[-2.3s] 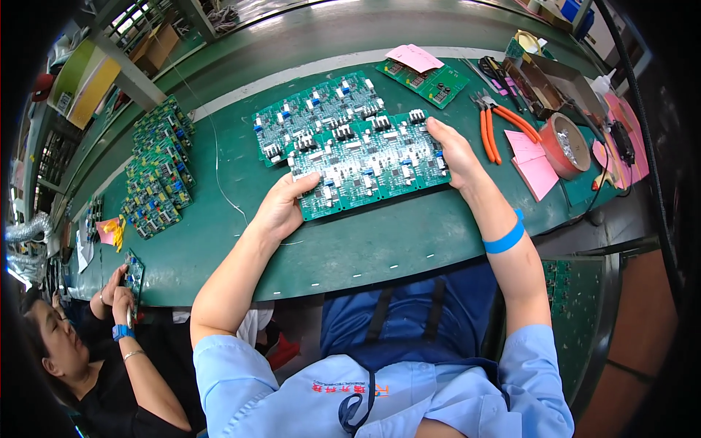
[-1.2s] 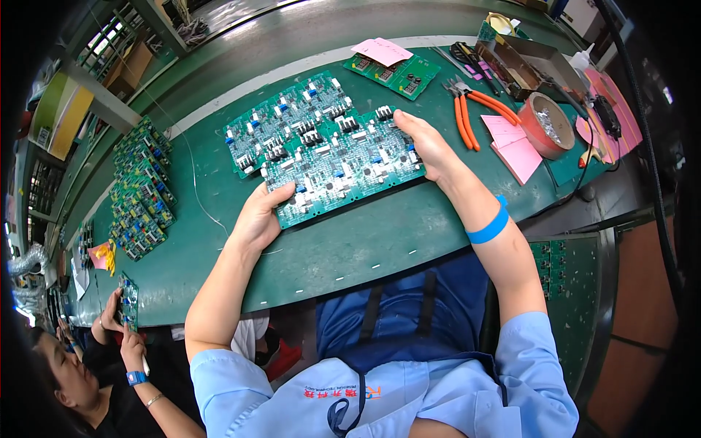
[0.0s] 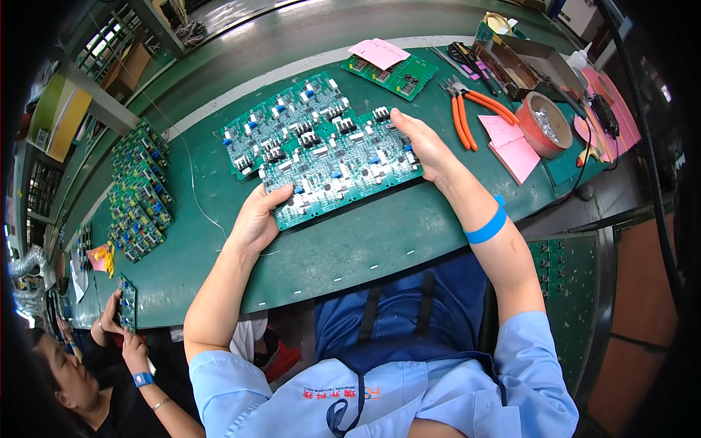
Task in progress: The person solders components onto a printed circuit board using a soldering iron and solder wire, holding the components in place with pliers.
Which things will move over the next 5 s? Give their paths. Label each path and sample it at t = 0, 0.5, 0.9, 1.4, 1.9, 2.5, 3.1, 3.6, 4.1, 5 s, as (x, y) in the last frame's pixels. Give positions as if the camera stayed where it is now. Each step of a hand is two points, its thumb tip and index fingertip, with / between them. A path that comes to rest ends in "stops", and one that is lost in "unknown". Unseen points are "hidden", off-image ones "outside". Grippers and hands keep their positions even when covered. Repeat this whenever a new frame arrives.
green circuit board panel: (342, 168) (342, 167) (341, 167) (344, 164) (343, 162) (341, 160) (331, 162) (329, 176) (328, 176) (317, 167)
soldering iron with dark handle: (560, 94) (560, 94) (560, 94) (560, 94) (560, 94) (560, 94) (560, 94) (560, 94) (572, 100) (575, 161)
right hand: (393, 110)/(373, 121) (393, 109)/(372, 122) (392, 107)/(370, 122) (399, 103)/(370, 120) (403, 100)/(370, 119) (395, 105)/(371, 113) (388, 113)/(366, 117) (550, 89)/(530, 84) (585, 101)/(573, 94) (587, 161)/(575, 151)

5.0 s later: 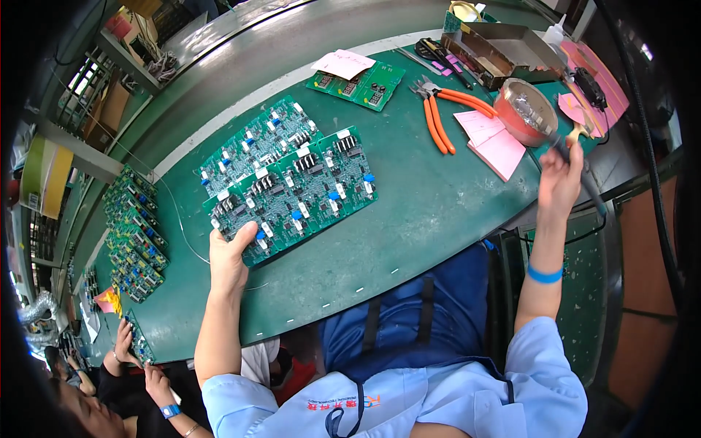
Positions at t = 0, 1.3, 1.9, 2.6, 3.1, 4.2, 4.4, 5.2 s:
soldering iron with dark handle: (562, 148) (448, 245) (457, 250) (551, 146) (569, 124) (551, 78) stops
left hand: (255, 226)/(250, 207) (257, 238)/(249, 213) (256, 236)/(248, 212) (254, 224)/(251, 209) (254, 224)/(250, 209) (252, 222)/(250, 209) (252, 222)/(251, 209) (238, 219)/(249, 202)
right hand: (576, 145)/(562, 135) (434, 247)/(430, 236) (440, 253)/(437, 242) (540, 140)/(544, 131) (565, 111)/(569, 109) (530, 55)/(510, 55) (473, 64)/(452, 62) (360, 146)/(351, 157)

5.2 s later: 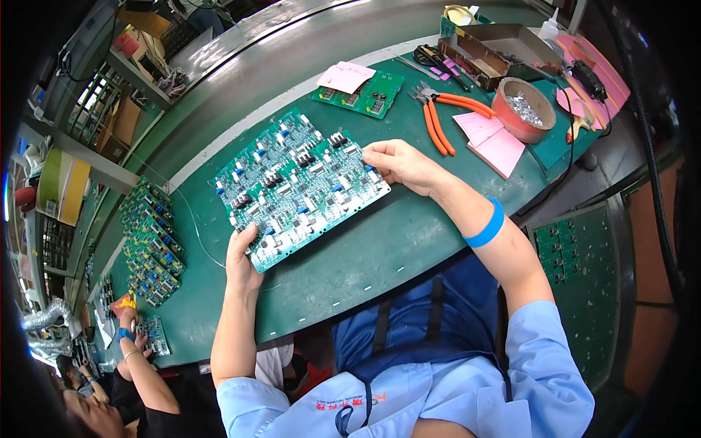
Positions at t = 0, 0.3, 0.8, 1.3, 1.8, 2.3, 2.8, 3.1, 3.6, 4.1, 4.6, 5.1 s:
green circuit board panel: (311, 198) (311, 198) (303, 194) (299, 190) (297, 189) (300, 191) stops
right hand: (363, 154)/(356, 164) (363, 153)/(355, 165) (365, 154)/(348, 152) (370, 175)/(350, 149) (372, 172)/(354, 149) (370, 169)/(352, 151) unknown

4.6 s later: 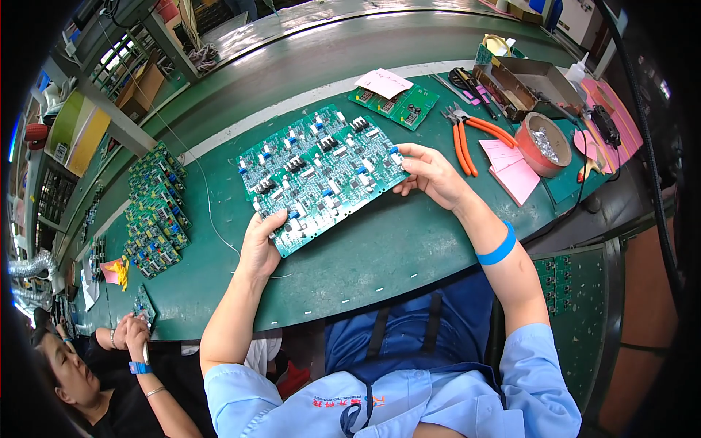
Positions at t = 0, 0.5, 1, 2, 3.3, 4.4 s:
green circuit board panel: (330, 184) (331, 185) (331, 185) (362, 219) (351, 196) (356, 193)

